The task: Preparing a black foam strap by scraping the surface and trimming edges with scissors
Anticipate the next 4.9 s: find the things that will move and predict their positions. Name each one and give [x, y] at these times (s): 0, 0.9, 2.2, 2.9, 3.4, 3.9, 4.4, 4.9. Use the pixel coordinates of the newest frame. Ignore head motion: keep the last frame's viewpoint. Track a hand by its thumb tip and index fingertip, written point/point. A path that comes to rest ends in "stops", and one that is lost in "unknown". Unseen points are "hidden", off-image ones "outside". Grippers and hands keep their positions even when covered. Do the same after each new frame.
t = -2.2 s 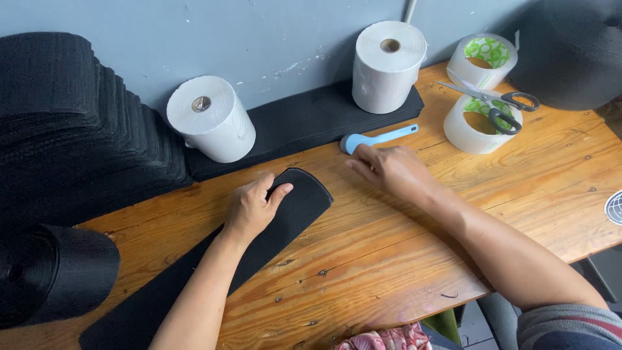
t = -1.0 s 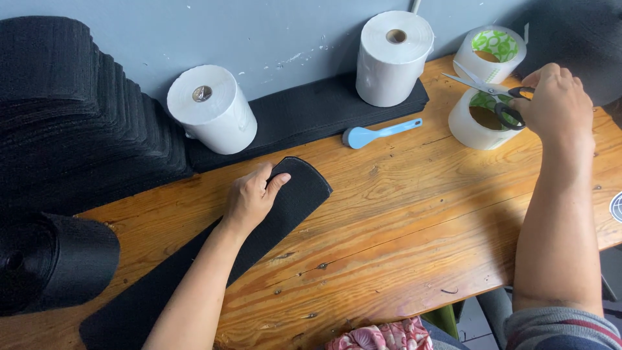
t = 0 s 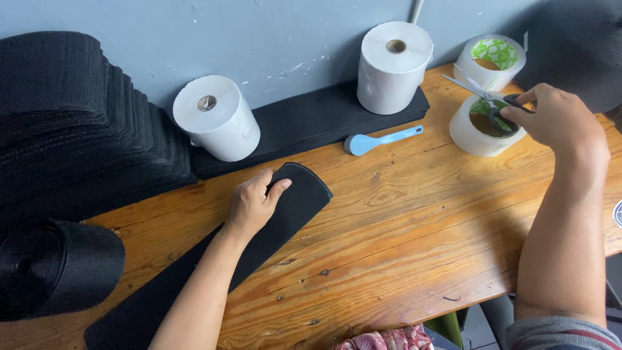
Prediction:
black-handled scissors: [490, 98] [532, 50] [365, 172] [381, 166] [381, 166] [381, 166] [381, 165] [376, 168]
right hand: [504, 112]/[520, 105] [542, 75]/[560, 65] [381, 182]/[389, 165] [320, 198]/[324, 211] [316, 193]/[329, 211] [356, 164]/[362, 164] [386, 178]/[394, 160] [389, 178]/[395, 156]

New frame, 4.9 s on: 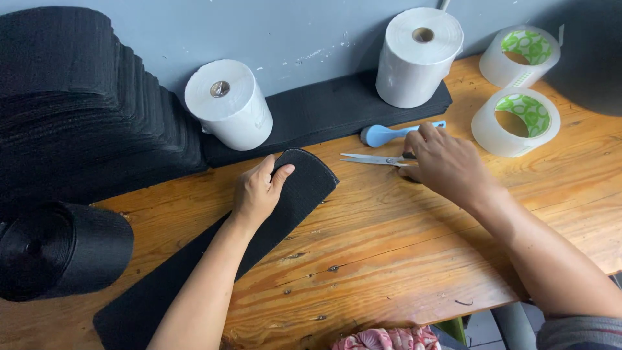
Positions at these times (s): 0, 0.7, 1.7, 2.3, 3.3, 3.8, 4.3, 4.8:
black foam strap: [259, 246] [258, 245] [260, 246] [260, 245] [256, 244] [253, 240] stops
black-handled scissors: [393, 161] [385, 162] [383, 161] [388, 162] [385, 162] [384, 163] [370, 183] [412, 114]
left hand: [290, 167]/[276, 175] [292, 168]/[278, 171] [297, 169]/[281, 177] [297, 170]/[281, 179] [291, 163]/[278, 172] [282, 156]/[273, 170] [268, 150]/[267, 166] [275, 157]/[277, 153]
right hand: [405, 172]/[413, 150] [393, 161]/[403, 151] [385, 164]/[389, 159] [337, 190]/[346, 194] [405, 178]/[409, 162] [411, 175]/[413, 159] [399, 178]/[395, 169] [452, 121]/[442, 104]

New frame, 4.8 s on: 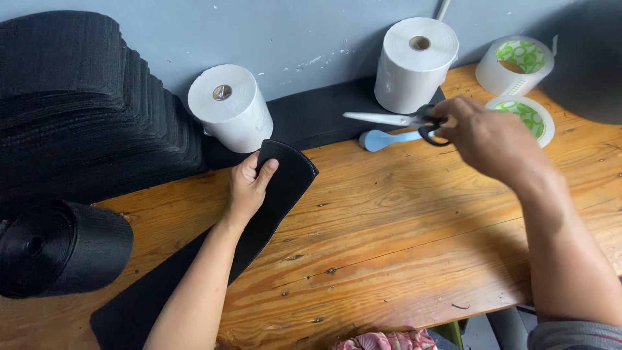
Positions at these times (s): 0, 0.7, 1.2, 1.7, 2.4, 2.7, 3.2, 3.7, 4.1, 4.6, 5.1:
black foam strap: [249, 242] [249, 241] [249, 241] [249, 242] [248, 243] [250, 243] [256, 246] stops
black-handled scissors: [408, 121] [510, 111] stops
light blue plastic brush: [398, 138] [398, 138] [394, 141] [354, 156] [355, 155] [346, 245] [380, 140] [380, 148] stops
left hand: [274, 161]/[277, 157] [273, 159]/[277, 160] [275, 153]/[269, 174] [276, 153]/[272, 169] [275, 154]/[274, 166] [279, 160]/[272, 169] [290, 168]/[277, 177] [295, 172]/[283, 179] [297, 173]/[282, 178] [299, 174]/[280, 185] [300, 172]/[281, 187]
right hand: [447, 128]/[438, 112] [543, 125]/[549, 107] [397, 145]/[400, 137] [355, 163]/[348, 152] [355, 159]/[354, 150] [343, 239]/[340, 243] [386, 146]/[382, 138] [336, 185]/[341, 194] [338, 185]/[345, 193] [334, 189]/[341, 194] [333, 187]/[342, 195]

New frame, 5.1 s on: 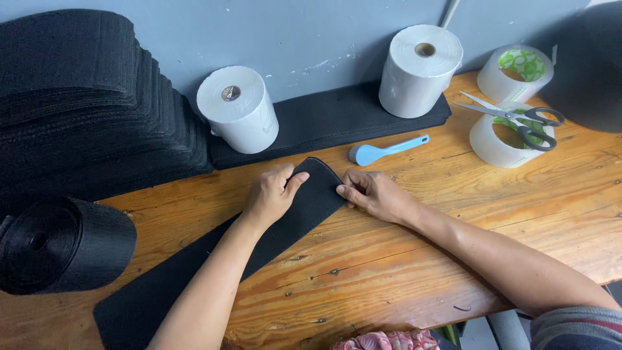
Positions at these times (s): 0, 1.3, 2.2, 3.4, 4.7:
light blue plastic brush: [387, 151] [387, 151] [387, 151] [378, 141] [380, 188]
left hand: [307, 173]/[287, 188] [304, 172]/[286, 188] [307, 174]/[286, 188] [296, 162]/[285, 177] [295, 167]/[284, 173]
right hand: [340, 189]/[348, 197] [339, 189]/[346, 197] [336, 189]/[350, 201] [375, 148]/[377, 134] [381, 189]/[377, 183]

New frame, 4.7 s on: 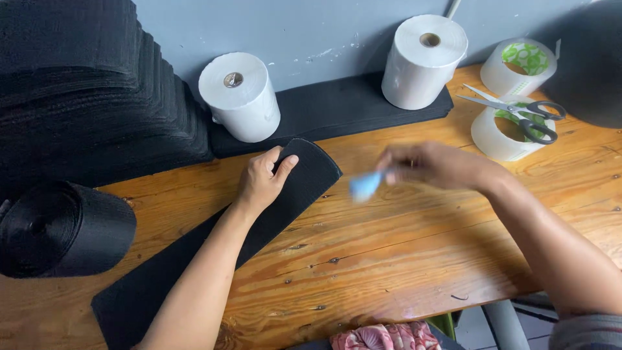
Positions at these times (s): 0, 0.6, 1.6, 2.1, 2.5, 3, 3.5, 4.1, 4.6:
light blue plastic brush: [380, 177] [385, 143] [384, 143] [384, 143] [384, 143] [384, 143] [383, 145] [372, 147] [376, 139]
left hand: [295, 156]/[284, 162] [296, 156]/[285, 162] [303, 163]/[286, 176] [302, 162]/[283, 177] [301, 162]/[284, 176] [298, 161]/[283, 175] [297, 158]/[280, 173] stops
right hand: [381, 179]/[378, 173] [391, 154]/[385, 138] [341, 185]/[356, 194] [343, 184]/[358, 190] [351, 174]/[360, 184] [350, 178]/[357, 181] [382, 150]/[380, 133] [367, 154]/[367, 141] [371, 145]/[374, 133]

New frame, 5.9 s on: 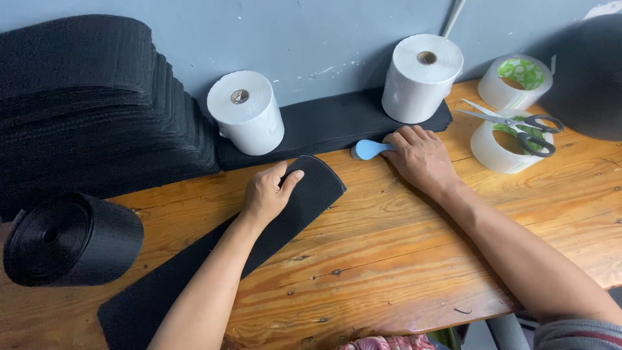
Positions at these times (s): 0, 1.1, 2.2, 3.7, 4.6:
light blue plastic brush: [387, 147] [389, 153] [389, 153] [388, 154] [376, 94]
right hand: [386, 154]/[389, 142] [340, 189]/[349, 205] [341, 189]/[349, 199] [398, 168]/[400, 153] [386, 103]/[383, 89]

